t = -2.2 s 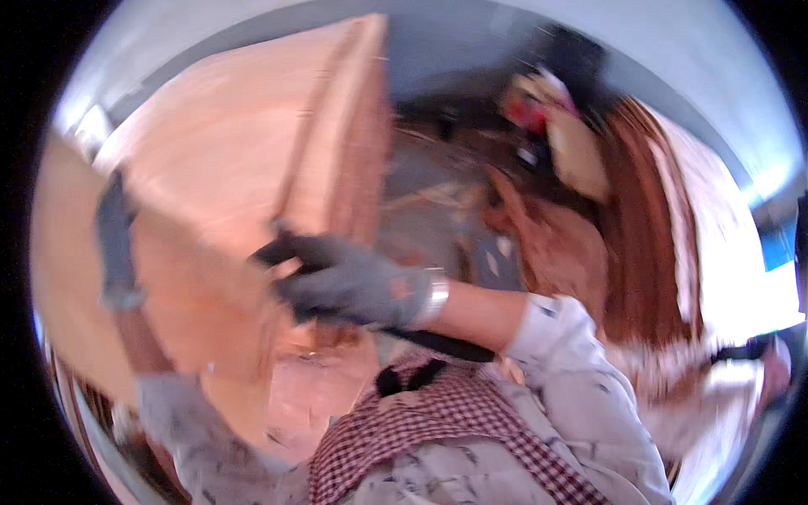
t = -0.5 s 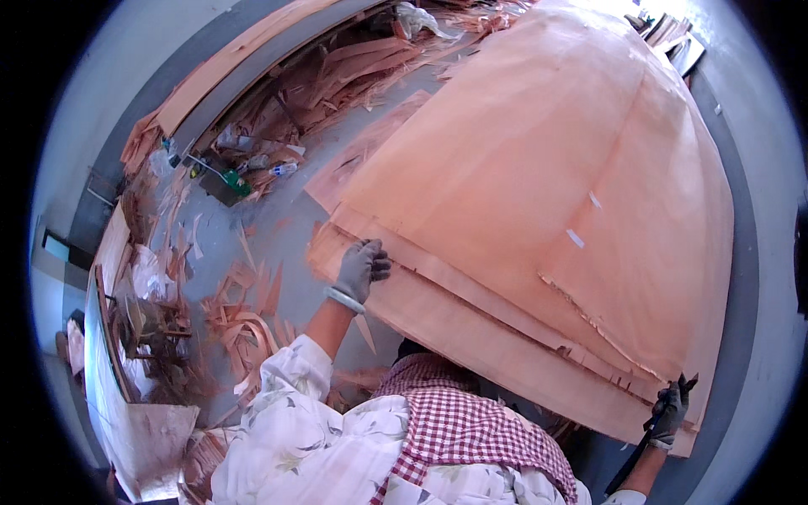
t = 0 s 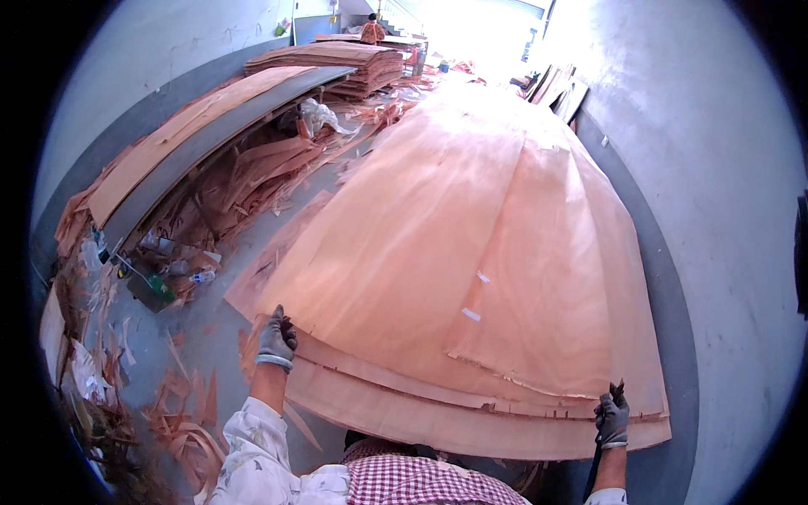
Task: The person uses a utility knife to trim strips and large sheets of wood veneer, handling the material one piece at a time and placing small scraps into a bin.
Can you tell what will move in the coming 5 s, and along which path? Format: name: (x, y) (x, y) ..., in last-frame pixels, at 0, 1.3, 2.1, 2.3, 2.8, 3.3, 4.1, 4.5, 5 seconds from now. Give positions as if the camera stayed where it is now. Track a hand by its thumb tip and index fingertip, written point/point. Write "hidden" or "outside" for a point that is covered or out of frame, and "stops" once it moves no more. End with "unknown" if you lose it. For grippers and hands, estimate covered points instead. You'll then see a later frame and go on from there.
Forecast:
large wood veneer sheet: (473, 246) (477, 301) (487, 281) (493, 257) (498, 250) (490, 248) (465, 216) stops
long blue pole: (593, 473) (605, 478) (582, 444) (571, 429) (598, 420) (616, 441) (647, 332) (602, 259) (480, 178)
black utility knife: (619, 391) (632, 401) (619, 415) (615, 418) (606, 428) hidden hidden (606, 444) (510, 310)
left hand: (279, 308)/(282, 320) (284, 328)/(281, 333) (322, 352)/(316, 346) (407, 370)/(409, 351) (410, 377)/(414, 356) (409, 377)/(412, 357) (407, 377)/(412, 355) (413, 382)/(419, 360) (208, 430)/(211, 423)
right hand: (605, 396)/(610, 385) (618, 406)/(622, 396) (568, 478)/(570, 477) (556, 468)/(557, 469) (590, 433)/(590, 439) (609, 489)/(614, 484) (617, 501)/(620, 499) (590, 445)/(590, 448) (497, 308)/(494, 319)

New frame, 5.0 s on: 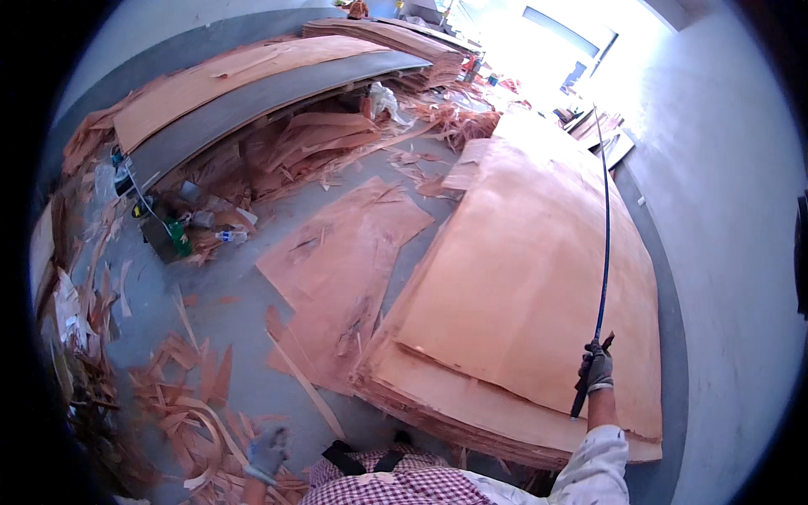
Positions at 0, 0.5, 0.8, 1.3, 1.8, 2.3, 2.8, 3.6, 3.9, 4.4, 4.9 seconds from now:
long blue pole: (607, 240) (559, 209) (573, 184) (568, 211) (579, 204) (599, 275) (625, 260) (601, 296) (589, 300) (462, 164) (209, 95)
black utility knife: (606, 343) (561, 296) (581, 293) (569, 336) (585, 340) (600, 399) (616, 408) (590, 428) (580, 402) (362, 288) (207, 174)
left hand: (285, 441)/(285, 432) (225, 404)/(227, 393) (211, 370)/(213, 367) (212, 331)/(215, 331) (241, 336)/(243, 336) (264, 371)/(264, 371) (279, 360)/(281, 359) (259, 369)/(261, 369) (255, 370)/(258, 371) (223, 379)/(231, 376) (133, 300)/(138, 301)
right hand: (598, 341)/(591, 348) (555, 287)/(550, 297) (571, 290)/(566, 300) (557, 331)/(550, 346) (574, 337)/(570, 345) (594, 394)/(587, 408) (610, 400)/(602, 415) (584, 414)/(572, 433) (564, 400)/(561, 413) (437, 307)/(438, 313) (200, 177)/(200, 182)

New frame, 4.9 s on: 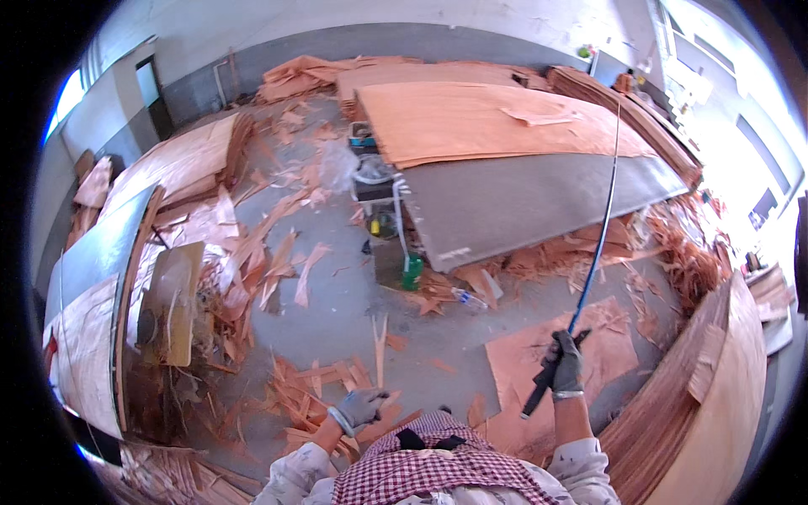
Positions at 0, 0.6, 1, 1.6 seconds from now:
long blue pole: (605, 227) (413, 174) (393, 139) (400, 116)
black utility knife: (574, 342) (417, 228) (418, 165) (423, 172)
left hand: (385, 406)/(388, 401) (307, 251)/(309, 242) (288, 189)/(289, 186) (313, 151)/(314, 153)
right hand: (564, 338)/(558, 342) (412, 215)/(406, 221) (408, 163)/(410, 167) (414, 172)/(415, 174)

